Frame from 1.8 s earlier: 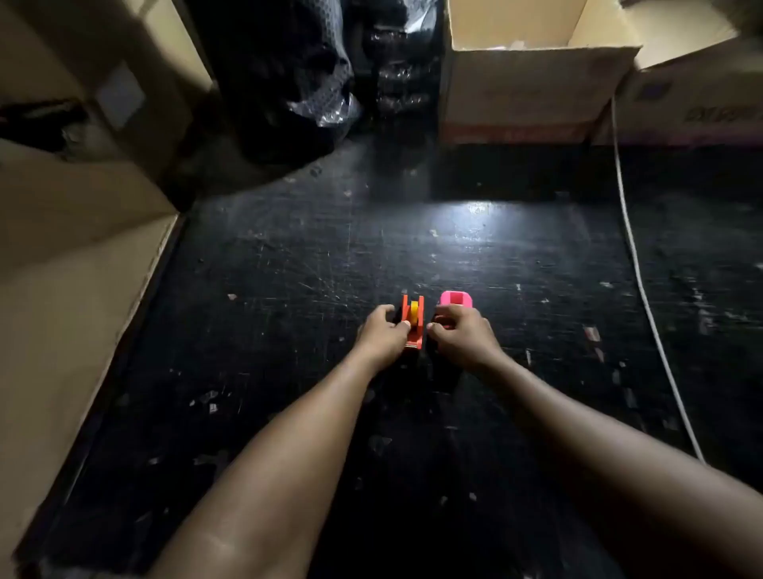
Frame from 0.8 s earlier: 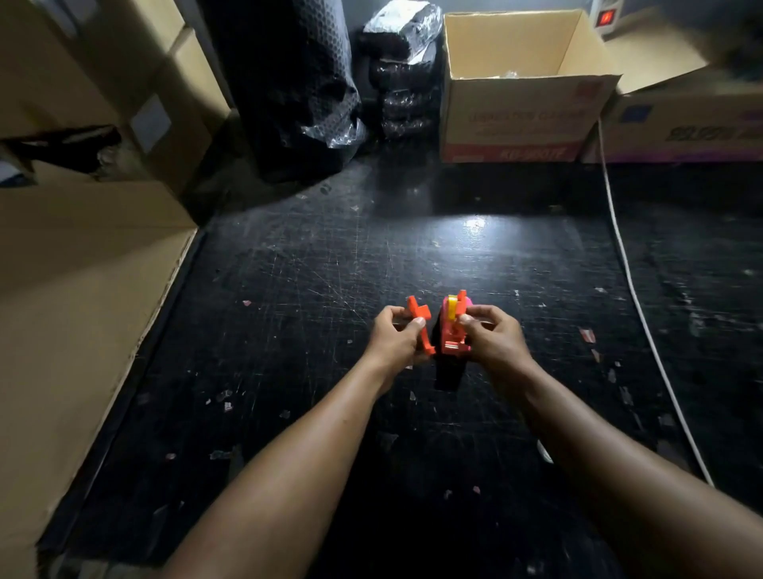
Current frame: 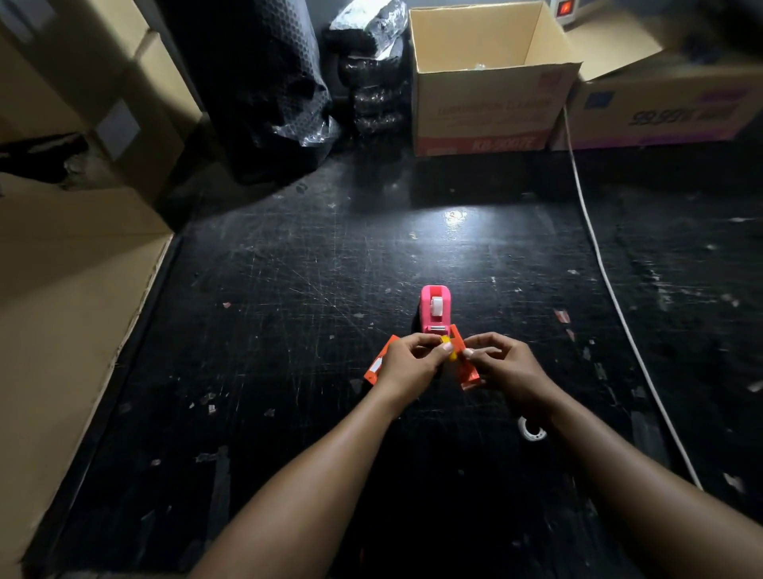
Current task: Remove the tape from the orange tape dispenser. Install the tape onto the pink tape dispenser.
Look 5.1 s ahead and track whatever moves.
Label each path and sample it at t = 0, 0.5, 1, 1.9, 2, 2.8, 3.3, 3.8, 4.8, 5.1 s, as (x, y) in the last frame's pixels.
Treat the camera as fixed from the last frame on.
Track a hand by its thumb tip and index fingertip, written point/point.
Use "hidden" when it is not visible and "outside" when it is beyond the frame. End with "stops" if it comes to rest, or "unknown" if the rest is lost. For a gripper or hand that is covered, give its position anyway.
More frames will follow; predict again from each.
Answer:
orange tape dispenser body: (464, 359) (546, 386) (570, 410) (496, 334) (487, 332) (474, 329) (461, 324) (456, 322) (439, 331) (436, 332)
orange dispenser side cover: (380, 361) (380, 361) (380, 361) (380, 361) (380, 361) (380, 361) (380, 361) (380, 361) (415, 321) (413, 321)
yellow tape roll: (448, 346) (456, 398) (459, 398) stops
white tape roll: hidden (520, 381) (524, 381) (465, 326) (460, 325) (459, 318) (453, 308) (452, 306) (434, 311) (432, 310)
left hand: (449, 345)/(444, 343) (466, 406)/(458, 383) (526, 396)/(514, 358) (474, 333)/(459, 316) (463, 321)/(450, 310) (458, 310)/(454, 305) (451, 308)/(447, 301) (415, 314)/(402, 308) (418, 315)/(412, 311) (416, 313)/(410, 311)
right hand: (465, 354)/(462, 350) (548, 384)/(549, 380) (570, 408)/(575, 403) (497, 333)/(497, 325) (489, 330)/(488, 324) (476, 319)/(472, 319) (463, 318)/(459, 315) (460, 318)/(456, 315) (443, 320)/(439, 317) (442, 320)/(437, 315)

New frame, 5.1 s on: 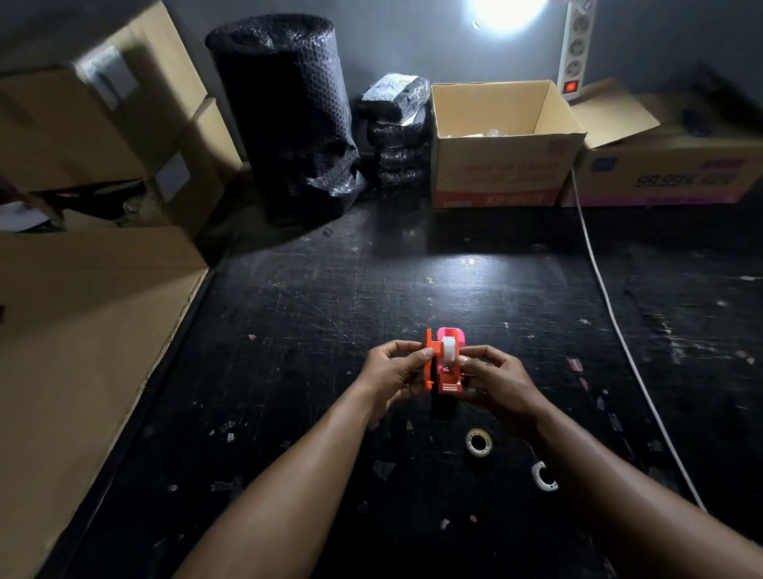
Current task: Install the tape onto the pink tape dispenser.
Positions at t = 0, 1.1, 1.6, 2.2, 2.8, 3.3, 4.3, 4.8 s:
orange tape dispenser body: (452, 371) (442, 361) (440, 361) (430, 354) (402, 360) (405, 353) stops
orange dispenser side cover: (429, 361) (425, 355) (424, 355) (416, 349) (391, 358) (395, 351) stops
white tape roll: (448, 350) (438, 344) (436, 344) (425, 337) (397, 347) (400, 342) stops
left hand: (433, 353)/(427, 350) (428, 350)/(422, 346) (430, 352)/(422, 347) (419, 340)/(420, 345) (390, 358)/(392, 351) (398, 353)/(401, 349) stops
right hand: (457, 361)/(453, 355) (449, 354)/(446, 351) (447, 356)/(443, 353) (436, 349)/(435, 350) (409, 365)/(397, 355) (406, 365)/(401, 340) (401, 384)/(406, 379) (421, 385)/(423, 379)

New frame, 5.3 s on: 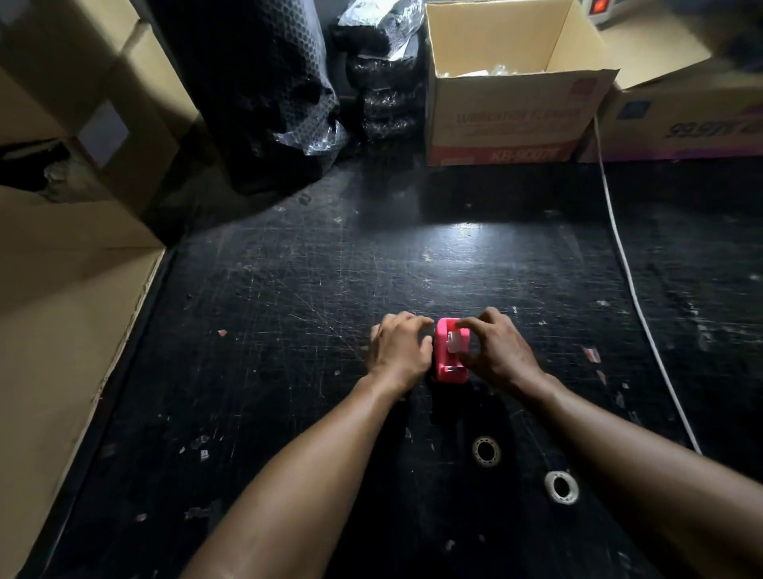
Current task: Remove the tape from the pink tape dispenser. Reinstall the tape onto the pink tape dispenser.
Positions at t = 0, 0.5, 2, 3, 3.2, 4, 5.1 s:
yellow tape roll: (485, 451) (485, 451) (485, 451) (499, 388) (502, 392) (511, 454) (511, 454)
white tape roll: (561, 487) (561, 487) (561, 487) (561, 487) (561, 487) (562, 485) (497, 368)
white tape roll: (458, 340) (464, 335) hidden (536, 431) stops
small gray tape spindle: (451, 340) (457, 334) (458, 426) (469, 389) (473, 391) (508, 423) (482, 368)
left hand: (429, 336)/(431, 322) (458, 339)/(457, 331) (468, 434)/(458, 427) (469, 393)/(469, 385) (478, 396)/(473, 384) (505, 428)/(502, 416) (479, 378)/(476, 360)
right hand: (455, 353)/(454, 328) (460, 346)/(458, 327) (491, 465)/(497, 429) (507, 411)/(501, 379) (510, 416)/(506, 387) (550, 501)/(559, 447) (506, 375)/(498, 356)

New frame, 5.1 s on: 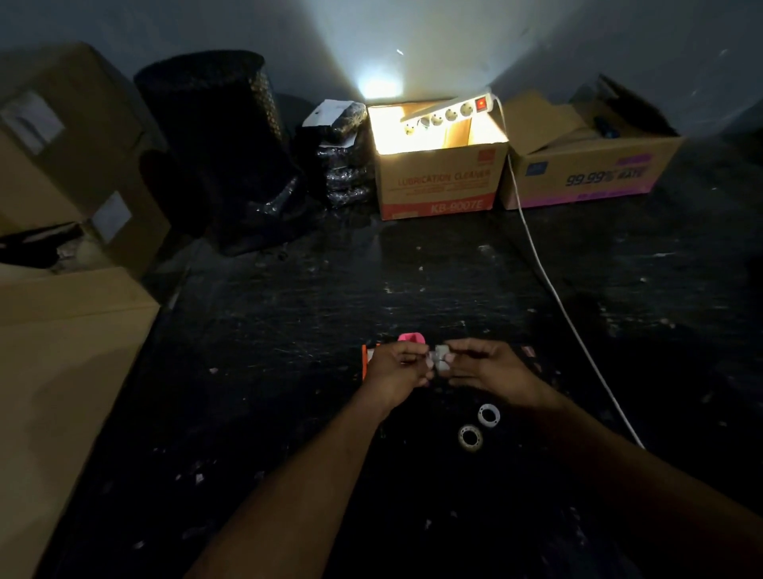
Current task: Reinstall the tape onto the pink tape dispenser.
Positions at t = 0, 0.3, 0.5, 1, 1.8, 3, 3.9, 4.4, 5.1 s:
white tape roll: (442, 357) (435, 352) (430, 346) (419, 344) (411, 343) (410, 345) (413, 345) (416, 353) (416, 353)
small gray tape spindle: (430, 358) (428, 354) (424, 348) (416, 347) hidden hidden hidden hidden hidden
left hand: (429, 365)/(426, 354) (428, 361)/(425, 348) (425, 354)/(419, 343) (405, 362)/(418, 347) (409, 370)/(414, 341) (409, 360)/(418, 348) (403, 355)/(413, 338) (409, 361)/(412, 340) (403, 371)/(407, 343)
right hand: (446, 357)/(441, 346) (442, 353)/(435, 341) (435, 349)/(432, 341) (423, 351)/(424, 346) (417, 343)/(416, 347) (407, 346)/(412, 340) (414, 342)/(421, 360) (419, 373)/(416, 371) (439, 364)/(440, 363)

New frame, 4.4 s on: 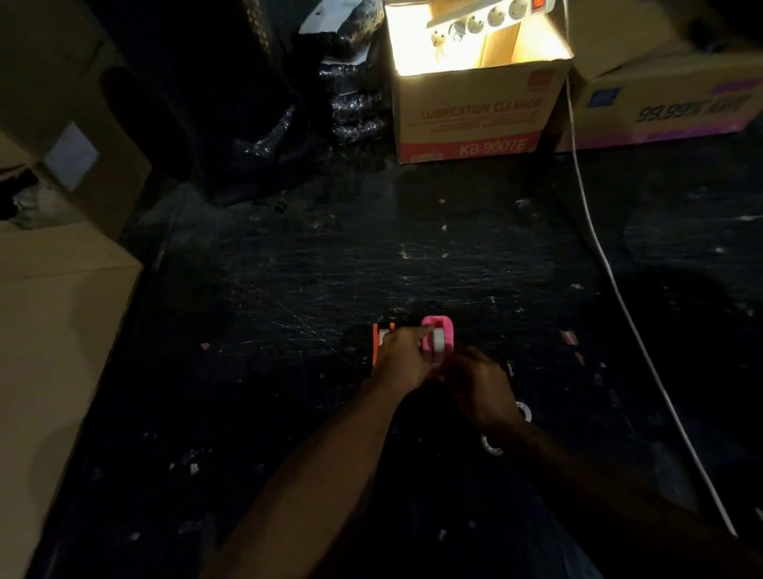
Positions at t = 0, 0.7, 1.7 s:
orange tape dispenser body: (392, 327) (392, 327) (390, 356)
left hand: (428, 350)/(432, 324) (422, 363)/(427, 329) (385, 357)/(374, 324)
right hand: (441, 371)/(436, 363) (465, 355)/(465, 353) (440, 350)/(438, 325)

